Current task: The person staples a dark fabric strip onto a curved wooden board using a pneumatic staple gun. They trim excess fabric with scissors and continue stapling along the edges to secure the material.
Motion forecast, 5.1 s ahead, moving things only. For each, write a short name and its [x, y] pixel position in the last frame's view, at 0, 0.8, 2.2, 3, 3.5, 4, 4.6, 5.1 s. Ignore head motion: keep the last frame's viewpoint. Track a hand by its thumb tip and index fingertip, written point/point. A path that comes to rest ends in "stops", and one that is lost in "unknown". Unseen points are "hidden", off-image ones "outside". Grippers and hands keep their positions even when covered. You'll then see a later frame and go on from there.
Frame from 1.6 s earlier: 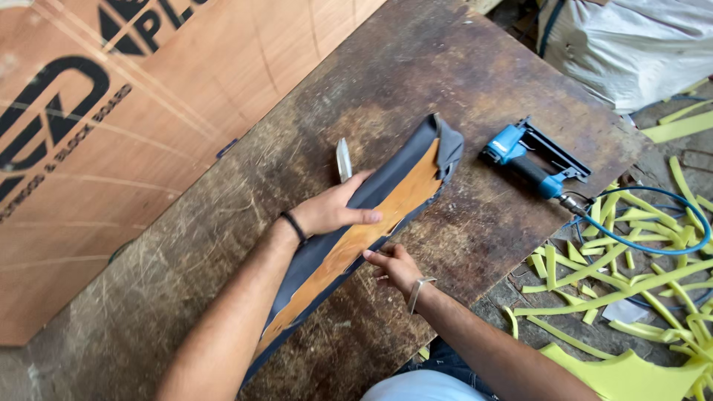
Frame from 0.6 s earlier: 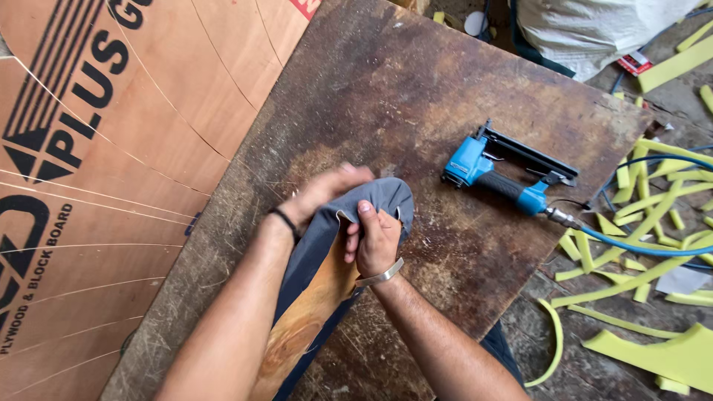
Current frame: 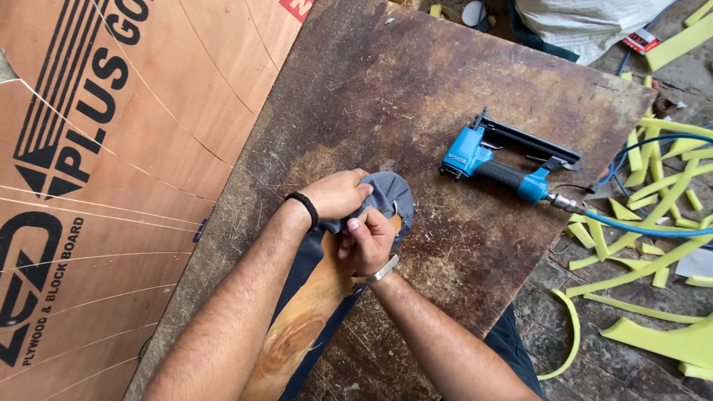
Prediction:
curved wooden board wrapped in dark fabric: [290, 340] [296, 342] [310, 330] [311, 335] [316, 346] [313, 346] [318, 337] [307, 353]
blue pneumatic staple gun: [505, 162] [505, 162] [488, 157] [423, 227] [424, 255] [442, 227] [426, 219] [401, 269]
left hand: [368, 190]/[366, 179] [378, 192]/[363, 190] [374, 206]/[365, 182] [376, 204]/[369, 168] [375, 189]/[384, 168] [368, 208]/[371, 187] [387, 228]/[376, 167] [357, 210]/[366, 176]
right hand: [355, 219]/[355, 231] [373, 222]/[374, 216] [467, 176]/[483, 126] [417, 233]/[413, 223] [411, 270]/[408, 253] [430, 246]/[431, 223] [420, 241]/[419, 217] [394, 280]/[391, 254]

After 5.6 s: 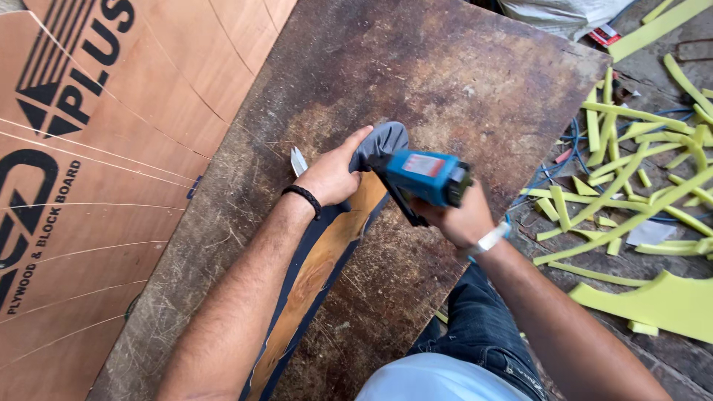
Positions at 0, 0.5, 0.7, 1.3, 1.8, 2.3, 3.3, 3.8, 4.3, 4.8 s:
curved wooden board wrapped in dark fabric: [303, 292] [299, 282] [299, 282] [298, 288] [302, 282] [305, 269] [328, 233] [326, 226] [277, 219] [280, 212]
blue pneumatic staple gun: [419, 184] [401, 179] [389, 208] [417, 193] [391, 201] [387, 205] [433, 167] [433, 167] [433, 167] [411, 148]
left hand: [357, 176]/[367, 124] [361, 186]/[356, 124] [333, 140]/[352, 129] [349, 185]/[353, 131] [356, 208]/[340, 129] [333, 209]/[326, 147] [336, 112]/[346, 82] [368, 120]/[365, 72] [301, 142]/[289, 80] [298, 147]/[286, 90]
right hand: [411, 203]/[413, 177] [399, 202]/[399, 183] [391, 223]/[391, 204] [403, 215]/[405, 185] [383, 218]/[383, 196] [380, 229]/[379, 205] [375, 130]/[356, 138] [371, 114]/[360, 115] [344, 164]/[356, 164] [404, 163]/[411, 139]

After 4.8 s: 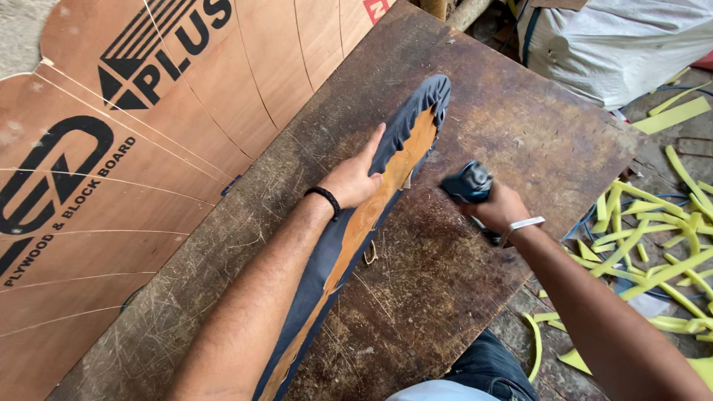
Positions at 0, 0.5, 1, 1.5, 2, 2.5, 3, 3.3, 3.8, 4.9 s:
curved wooden board wrapped in dark fabric: [345, 239] [349, 236] [355, 232] [350, 238] [352, 238] [347, 244] [345, 243] [340, 243] [362, 214] [369, 194]
blue pneumatic staple gun: [475, 195] [435, 165] [413, 226] [427, 199] [412, 211] [400, 245] [411, 211] [422, 207] [474, 228] [474, 228]
left hand: [375, 179]/[374, 124] [374, 180]/[379, 118] [345, 179]/[364, 150] [363, 201]/[360, 147] [367, 221]/[359, 142] [346, 219]/[345, 177] [352, 221]/[348, 170] [341, 240]/[330, 180] [370, 201]/[356, 157] [398, 124]/[396, 91]
right hand: [464, 208]/[470, 186] [428, 185]/[432, 161] [410, 236]/[410, 210] [411, 217]/[413, 192] [401, 235]/[401, 209] [390, 264]/[390, 250] [395, 238]/[402, 214] [417, 233]/[432, 223] [394, 193]/[385, 201] [395, 153]/[384, 154]

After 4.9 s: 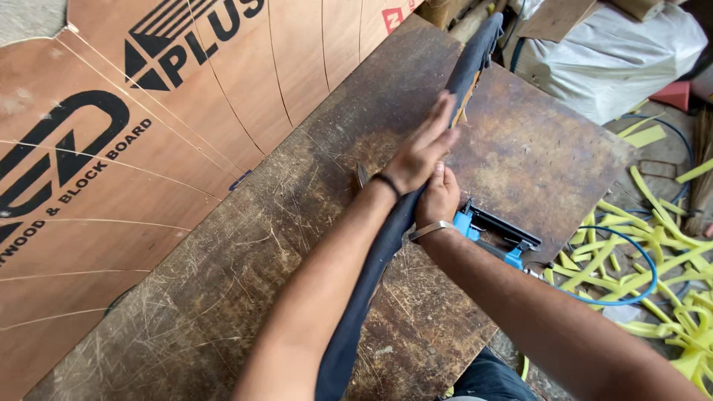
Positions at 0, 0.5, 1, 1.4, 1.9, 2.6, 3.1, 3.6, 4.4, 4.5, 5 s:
curved wooden board wrapped in dark fabric: [410, 195] [394, 200] [397, 199] [398, 197] [403, 195] [398, 206] [394, 206] [394, 195] [421, 183] stops
blue pneumatic staple gun: [492, 234] [492, 234] [475, 213] [470, 157] [459, 193] [456, 205] [438, 229] [483, 223] [469, 242] [469, 242] [476, 237]
left hand: [458, 126]/[451, 92] [405, 183]/[407, 120] [400, 187]/[396, 129] [402, 187]/[399, 130] [412, 209]/[396, 134] [391, 209]/[387, 154] [387, 230]/[377, 151] [388, 209]/[378, 168] [418, 225]/[406, 174] [414, 222]/[407, 173] [406, 228]/[396, 169]
right hand: [438, 155]/[424, 155] [417, 183]/[420, 194] [466, 229]/[473, 211] [461, 176]/[465, 150] [449, 211]/[451, 183] [442, 220]/[444, 193] [428, 243]/[427, 223] [455, 232]/[465, 204] [422, 219]/[411, 225] [420, 219]/[411, 224] [449, 261]/[466, 233]

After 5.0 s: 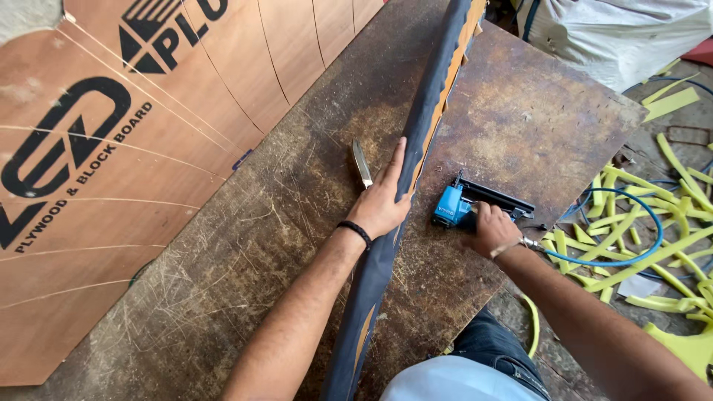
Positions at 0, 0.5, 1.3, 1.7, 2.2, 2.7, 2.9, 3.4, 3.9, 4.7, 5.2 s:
curved wooden board wrapped in dark fabric: [416, 150] [418, 155] [419, 150] [419, 155] [414, 166] [408, 156] [410, 149] [419, 148] [416, 154] [408, 165] [413, 185]
blue pneumatic staple gun: [479, 209] [479, 172] [457, 187] [488, 187] [488, 187] [488, 187] [492, 180] [470, 197] [450, 216] [491, 214] [465, 230]
left hand: [407, 196]/[396, 137] [407, 196]/[397, 137] [414, 206]/[392, 130] [416, 177]/[399, 136] [406, 221]/[395, 175] [400, 217]/[384, 163] [398, 216]/[384, 162] [398, 221]/[383, 170] [401, 226]/[382, 166] [409, 211]/[381, 163] [376, 276]/[374, 229]
right hand: [453, 234]/[469, 206] [475, 195]/[477, 163] [461, 205]/[469, 191] [428, 209]/[418, 224] [428, 200]/[413, 205] [420, 201]/[429, 203] [483, 206]/[494, 167] [463, 216]/[462, 193] [450, 233]/[455, 217] [445, 227]/[455, 198] [415, 243]/[402, 253]

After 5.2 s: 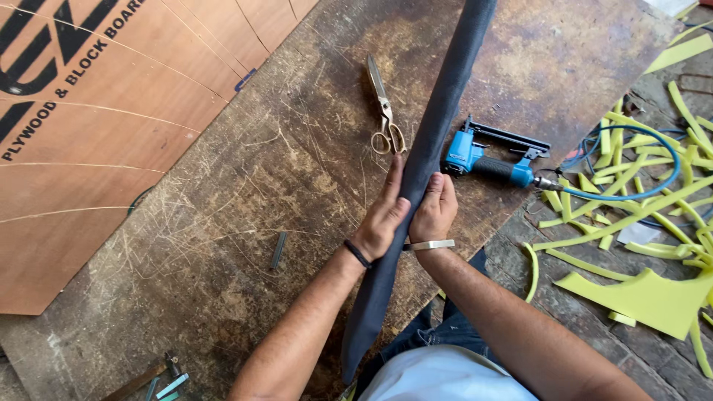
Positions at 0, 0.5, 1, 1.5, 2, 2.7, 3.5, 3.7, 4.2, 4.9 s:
curved wooden board wrapped in dark fabric: [441, 106] [431, 102] [435, 100] [434, 97] [431, 96] [473, 105] [461, 106] [466, 106] [449, 97] [435, 109]
blue pneumatic staple gun: [494, 155] [494, 155] [472, 160] [464, 193] [473, 185] [516, 170] [516, 170] [516, 170] [519, 169] [447, 218]
left hand: [400, 200]/[394, 157] [404, 213]/[392, 163] [399, 202]/[385, 148] [404, 199]/[390, 136] [406, 222]/[384, 158] [449, 227]/[439, 178] [450, 216]/[431, 174] [439, 218]/[419, 172] [426, 212]/[406, 175] [436, 220]/[403, 176]
right hand: [437, 172]/[421, 184] [419, 171]/[415, 184] [478, 185]/[486, 170] [468, 210]/[466, 188] [479, 202]/[476, 177] [464, 213]/[454, 222] [457, 188]/[451, 200] [453, 190]/[454, 191] [517, 175]/[524, 154] [474, 222]/[482, 207]

